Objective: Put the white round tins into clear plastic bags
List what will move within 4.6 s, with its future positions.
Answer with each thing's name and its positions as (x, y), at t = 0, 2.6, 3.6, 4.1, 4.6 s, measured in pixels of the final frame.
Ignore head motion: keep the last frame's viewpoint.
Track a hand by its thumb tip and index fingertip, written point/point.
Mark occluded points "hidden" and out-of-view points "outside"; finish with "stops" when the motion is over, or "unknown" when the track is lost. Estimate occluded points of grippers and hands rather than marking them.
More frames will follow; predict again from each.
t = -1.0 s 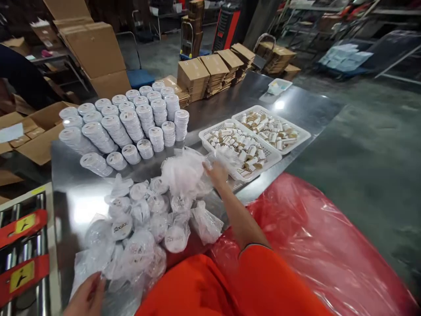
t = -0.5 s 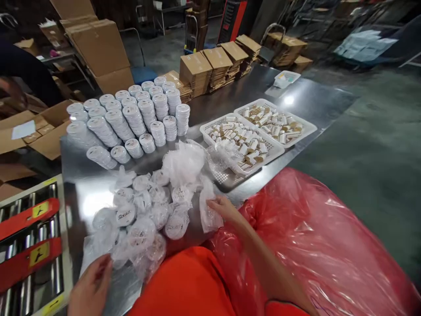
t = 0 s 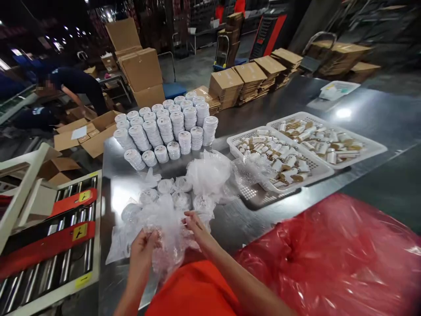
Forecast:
clear plastic bag: (168, 228) hidden hidden (66, 238) (154, 249)
stack of white round tins: (210, 124) (210, 118) (188, 172) (161, 239) (156, 244)
right hand: (185, 217)/(182, 215) (208, 122)/(214, 117) unknown

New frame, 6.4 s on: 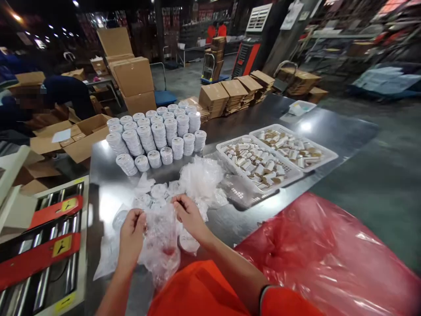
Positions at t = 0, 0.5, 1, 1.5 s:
stack of white round tins: (164, 258) (160, 241) stops
clear plastic bag: (220, 195) (234, 185) (230, 189) (175, 224)
left hand: (145, 216)/(145, 220) (142, 228)/(139, 230) (132, 229)/(129, 230) (151, 220)/(146, 222)
right hand: (174, 206)/(173, 208) (234, 184)/(238, 183) (225, 187)/(228, 194) (187, 201)/(194, 210)

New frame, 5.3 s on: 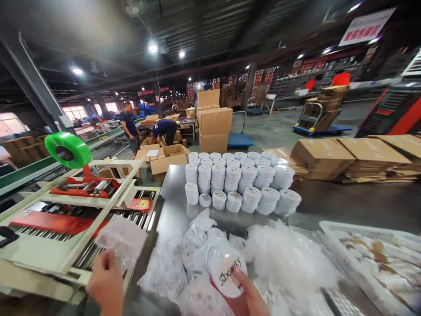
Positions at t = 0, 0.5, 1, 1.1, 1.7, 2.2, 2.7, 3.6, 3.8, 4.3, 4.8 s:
clear plastic bag: (122, 241) (187, 308) (192, 297) (193, 295) (201, 300) (201, 308) (208, 282) (221, 277) (222, 275) (222, 284) (217, 293)
stack of white round tins: (227, 269) (205, 295) (204, 303) (213, 295) (212, 297) (208, 312) (212, 290) (229, 287) (230, 285) (225, 284) (220, 295)
left hand: (123, 247)/(121, 250) (192, 277)/(193, 278) unknown
right hand: (231, 265)/(219, 256) (215, 291)/(205, 292) (217, 301)/(204, 296) (219, 294)/(209, 287) (210, 307)/(214, 280) outside/(210, 301) (211, 298)/(219, 263) (224, 280)/(235, 265) (225, 275)/(237, 267) (235, 266)/(221, 265) (234, 276)/(230, 280)

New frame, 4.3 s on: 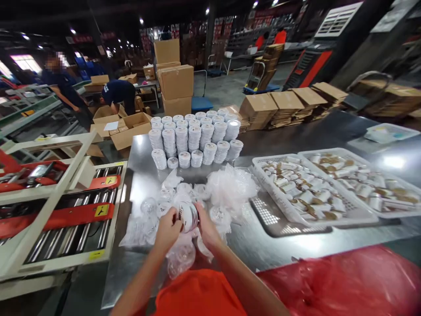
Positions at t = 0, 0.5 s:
stack of white round tins: (188, 217) (184, 225)
left hand: (178, 222)/(178, 222) (175, 218)/(169, 230)
right hand: (197, 203)/(187, 205) (195, 209)/(193, 213)

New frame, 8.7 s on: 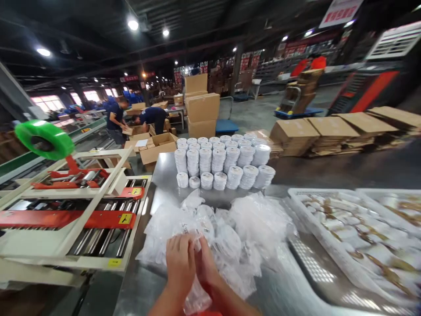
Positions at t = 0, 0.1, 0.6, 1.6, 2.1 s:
clear plastic bag: (191, 239) (190, 235) (186, 241) (197, 224) hidden
stack of white round tins: (194, 243) (192, 240) (187, 249) (198, 229) hidden
clear plastic bag: hidden hidden hidden (260, 215) (233, 209)
left hand: (189, 242)/(193, 243) (186, 238)/(189, 238) (174, 234)/(172, 240) (201, 216)/(201, 217) (214, 202)/(216, 208)
right hand: (201, 235)/(184, 239) (205, 233)/(185, 239) (199, 236)/(199, 234) (258, 213)/(258, 212) (249, 201)/(246, 206)

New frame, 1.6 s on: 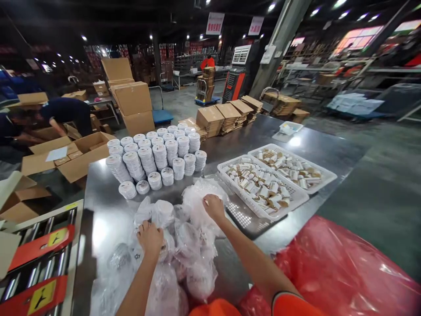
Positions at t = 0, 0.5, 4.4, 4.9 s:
clear plastic bag: (205, 200) (184, 213) (108, 305) outside
stack of white round tins: (127, 190) (127, 190) (139, 297) outside
left hand: (156, 228)/(157, 227) (164, 215)/(168, 216) (86, 308)/(89, 314) (113, 308)/(112, 304)
right hand: (204, 199)/(204, 198) (196, 199)/(194, 204) (141, 304)/(140, 275) outside

